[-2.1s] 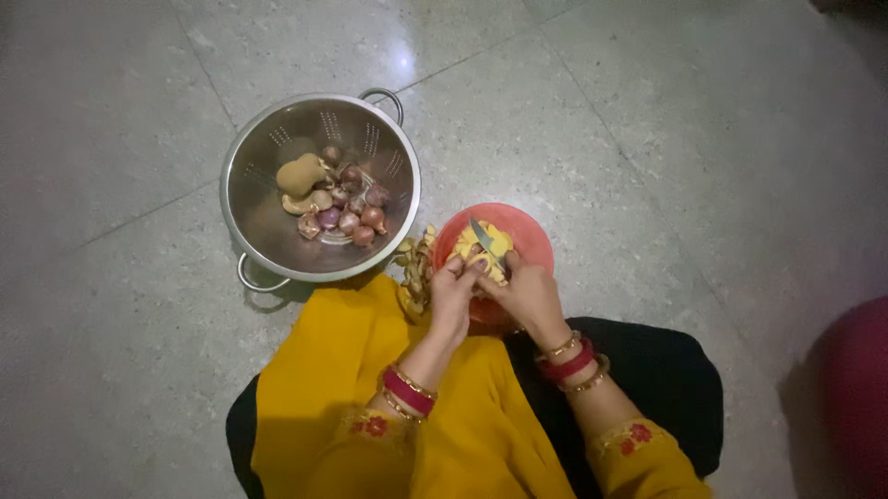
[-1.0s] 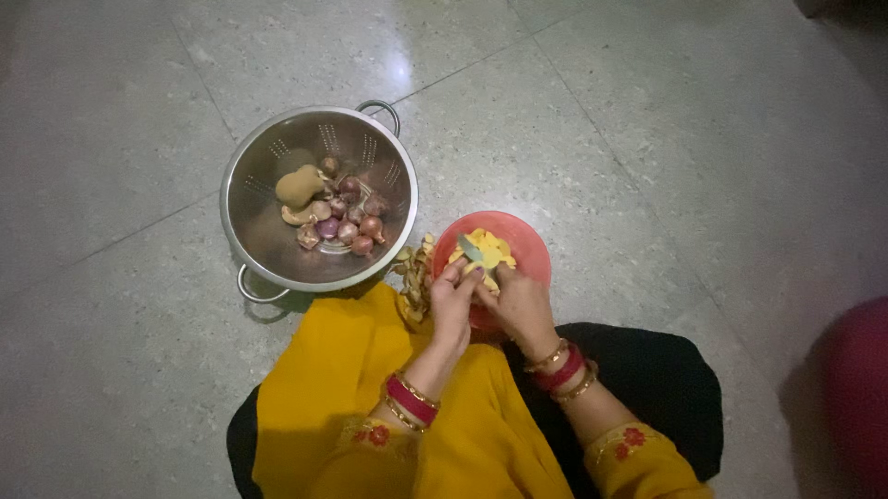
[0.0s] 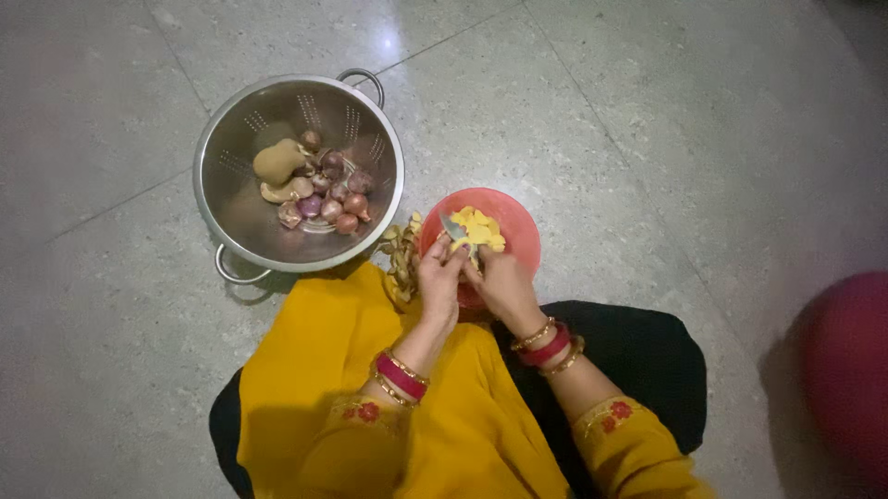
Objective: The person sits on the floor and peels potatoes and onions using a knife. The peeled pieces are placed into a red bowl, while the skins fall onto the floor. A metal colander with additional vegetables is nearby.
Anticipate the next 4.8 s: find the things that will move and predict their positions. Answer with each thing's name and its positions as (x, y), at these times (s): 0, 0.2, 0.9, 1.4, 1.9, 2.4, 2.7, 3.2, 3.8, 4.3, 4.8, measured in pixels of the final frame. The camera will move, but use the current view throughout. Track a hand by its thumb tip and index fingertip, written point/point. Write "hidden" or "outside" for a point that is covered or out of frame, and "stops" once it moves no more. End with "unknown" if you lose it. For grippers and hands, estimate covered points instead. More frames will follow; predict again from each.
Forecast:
small kitchen knife: (463, 237) (450, 250) (464, 240) (472, 233) (451, 251) (467, 236) (447, 246) (475, 235) (451, 249) (468, 240) (484, 246)
left hand: (464, 249)/(461, 230) (464, 248)/(458, 229) (464, 251)/(452, 226) (464, 248)/(451, 223) (462, 248)/(451, 227) (465, 249)/(448, 222) (465, 247)/(452, 223) (470, 249)/(455, 225) (466, 249)/(458, 228) (457, 243)/(453, 226) (483, 266)/(474, 241)
right hand: (464, 259)/(480, 264) (462, 264)/(474, 272) (462, 264)/(483, 265) (460, 260)/(486, 257) (460, 265)/(478, 267) (460, 259)/(483, 253) (460, 263)/(477, 268) (464, 259)/(489, 250) (462, 263)/(475, 267) (476, 252)/(479, 270) (494, 246)/(494, 269)

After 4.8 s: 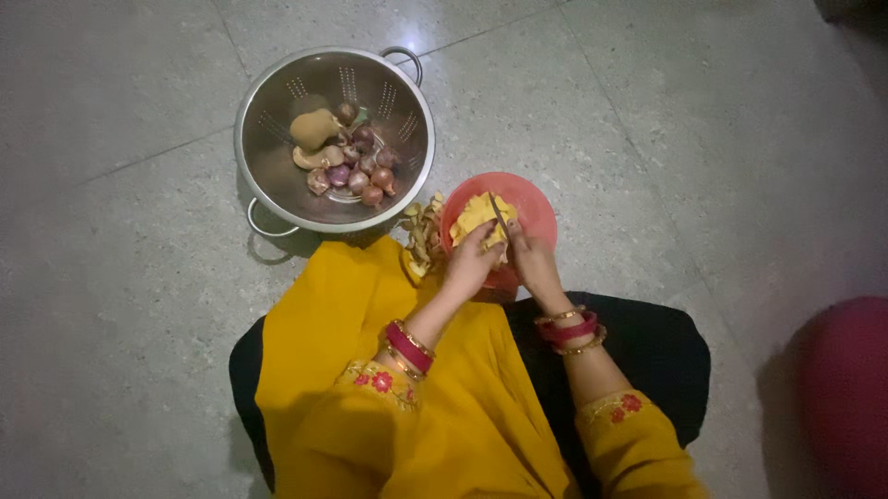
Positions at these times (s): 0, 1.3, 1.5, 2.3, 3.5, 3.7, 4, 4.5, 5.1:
small kitchen knife: (504, 226) (479, 207) (443, 219) (468, 221) (477, 215) (473, 216) (463, 222) (461, 223) (469, 226)
large brown potato: (315, 129) (315, 129) (328, 132) (401, 138) (457, 251) (457, 253) (455, 256) (450, 252) (449, 249)
left hand: (502, 245)/(494, 221) (373, 179)/(373, 159) (333, 152)/(321, 121) (412, 161)/(383, 128) (441, 232)/(453, 226) (441, 232)/(454, 230) (437, 233)/(451, 234) (431, 227)/(446, 224) (432, 229)/(442, 222)
right hand: (514, 226)/(510, 250) (492, 244)/(474, 233) (469, 228)/(443, 245) (451, 256)/(477, 203) (470, 229)/(479, 234) (468, 230)/(479, 237) (465, 230)/(477, 237) (435, 267)/(471, 239) (458, 246)/(479, 244)

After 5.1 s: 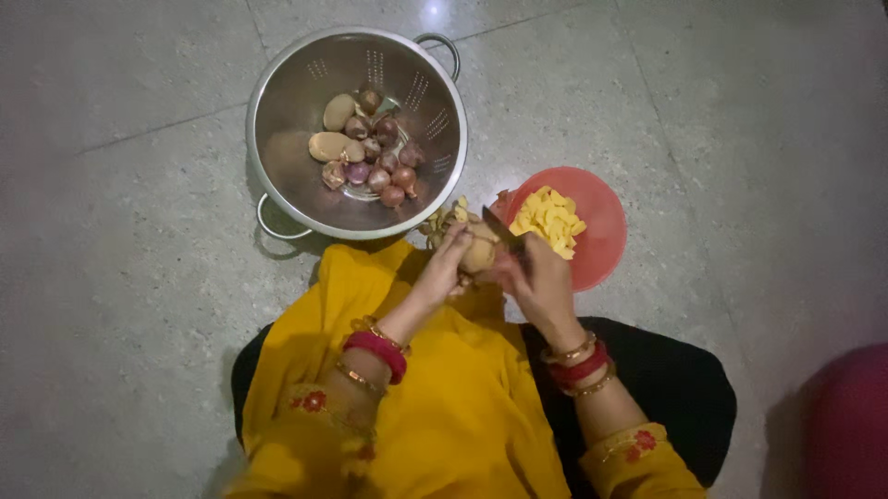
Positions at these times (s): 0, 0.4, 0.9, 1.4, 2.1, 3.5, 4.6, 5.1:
small kitchen knife: (509, 238) (506, 239) (499, 240) (495, 253) (493, 246) (525, 223) (492, 247) (479, 252)
large brown potato: (476, 249) (479, 257) (480, 258) (484, 256) (483, 257) (500, 237) (484, 264) (470, 269)
left hand: (465, 234)/(474, 224) (468, 239)/(480, 235) (470, 236)/(475, 235) (470, 238)/(475, 222) (470, 239)/(476, 234) (501, 261)/(500, 216) (467, 242)/(487, 223) (463, 238)/(480, 227)
right hand: (497, 260)/(517, 258) (471, 284)/(514, 254) (466, 283)/(502, 247) (470, 283)/(498, 262) (471, 283)/(491, 262) (527, 243)/(521, 258) (503, 262)/(505, 267) (480, 274)/(487, 279)

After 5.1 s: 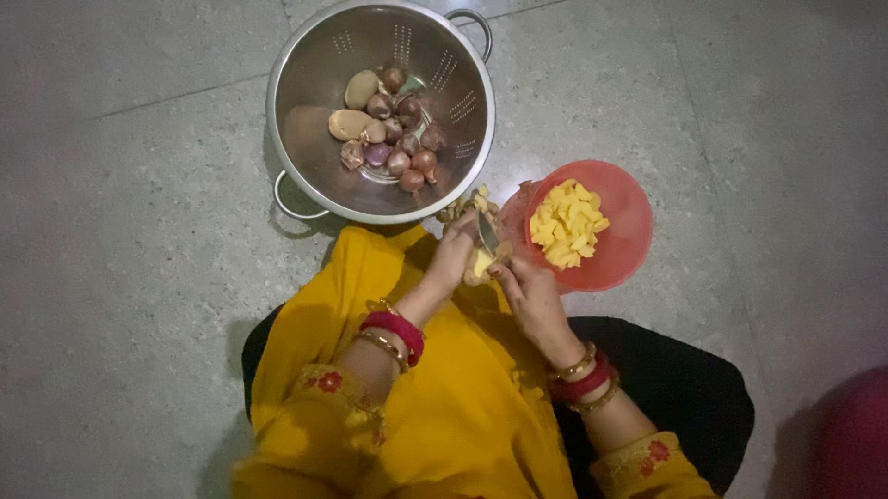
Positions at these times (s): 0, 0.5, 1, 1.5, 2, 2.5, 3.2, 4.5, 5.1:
small kitchen knife: (493, 245) (489, 254) (479, 255) (511, 224) (512, 223) (501, 229) (498, 236) (502, 232) (485, 235)
large brown potato: (481, 262) (481, 261) (479, 252) (479, 234) (484, 243) (482, 254) (482, 257) (483, 243) (486, 236)
left hand: (475, 230)/(493, 219) (462, 219)/(475, 212) (456, 222)/(451, 206) (445, 215)/(465, 206) (465, 233)/(471, 222) (466, 223)/(476, 222) (468, 233)/(479, 227) (466, 218)/(481, 208) (463, 218)/(476, 207)
right hand: (493, 268)/(499, 274) (473, 285)/(488, 271) (482, 279)/(484, 281) (512, 252)/(504, 260) (514, 242)/(515, 244) (514, 249)/(511, 264) (502, 253)/(506, 252) (486, 264)/(499, 242) (489, 263)/(492, 269)

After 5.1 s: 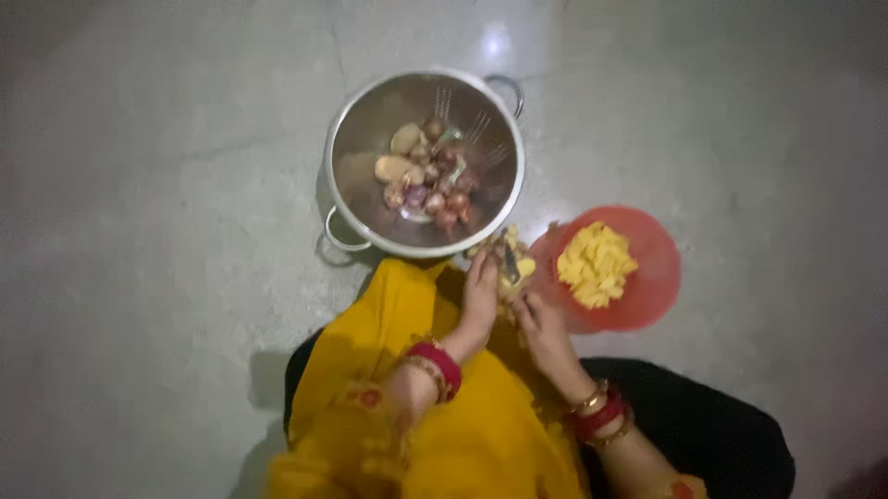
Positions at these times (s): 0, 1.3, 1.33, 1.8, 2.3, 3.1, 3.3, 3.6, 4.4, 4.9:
small kitchen knife: (512, 272) (536, 267) (537, 268) (524, 277) (537, 282) (524, 276) (529, 283) (538, 276) stops
large brown potato: (513, 273) (517, 281) (518, 281) (515, 281) (522, 294) (514, 281) (519, 289) (522, 288) (519, 267) (518, 278)
left hand: (492, 255)/(504, 245) (493, 251)/(510, 248) (495, 252)/(512, 249) (489, 264)/(502, 256) (514, 264)/(537, 280) (504, 258)/(523, 253) (505, 262)/(521, 248) (504, 260)/(510, 249) (495, 253)/(498, 254) (504, 261)/(509, 261)
right hand: (516, 299)/(518, 305) (533, 301)/(532, 312) (530, 303)/(530, 309) (527, 298)/(526, 297) (551, 300)/(549, 295) (534, 290)/(531, 299) (535, 298)/(535, 307) (509, 315)/(528, 298) (536, 290)/(534, 292) (537, 287)/(541, 286)

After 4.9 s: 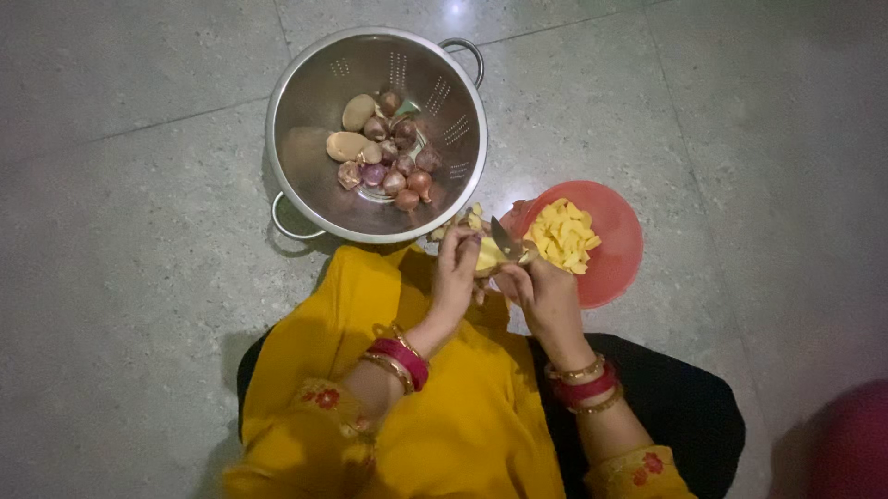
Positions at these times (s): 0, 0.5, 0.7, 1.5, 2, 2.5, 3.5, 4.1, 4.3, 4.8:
small kitchen knife: (511, 249) (498, 244) (493, 245) (491, 260) (505, 246) (497, 248) (492, 248) (508, 244) (501, 249) (525, 245)
large brown potato: (490, 256) (482, 259) (480, 259) (478, 240) (484, 261) (480, 259) (489, 245) (495, 248) (493, 250) (501, 261)
left hand: (475, 240)/(480, 239) (467, 243)/(473, 241) (464, 243)/(474, 244) (459, 222)/(472, 211) (468, 241)/(483, 239) (461, 239)/(474, 239) (459, 227)/(478, 227) (481, 234)/(485, 216) (470, 234)/(478, 215) (482, 242)/(489, 235)
right hand: (508, 264)/(513, 263) (496, 262)/(503, 240) (493, 262)/(497, 255) (497, 276)/(491, 278) (473, 289)/(503, 250) (473, 282)/(491, 261) (500, 269)/(494, 272) (509, 265)/(504, 271) (510, 264)/(503, 254) (512, 280)/(510, 258)

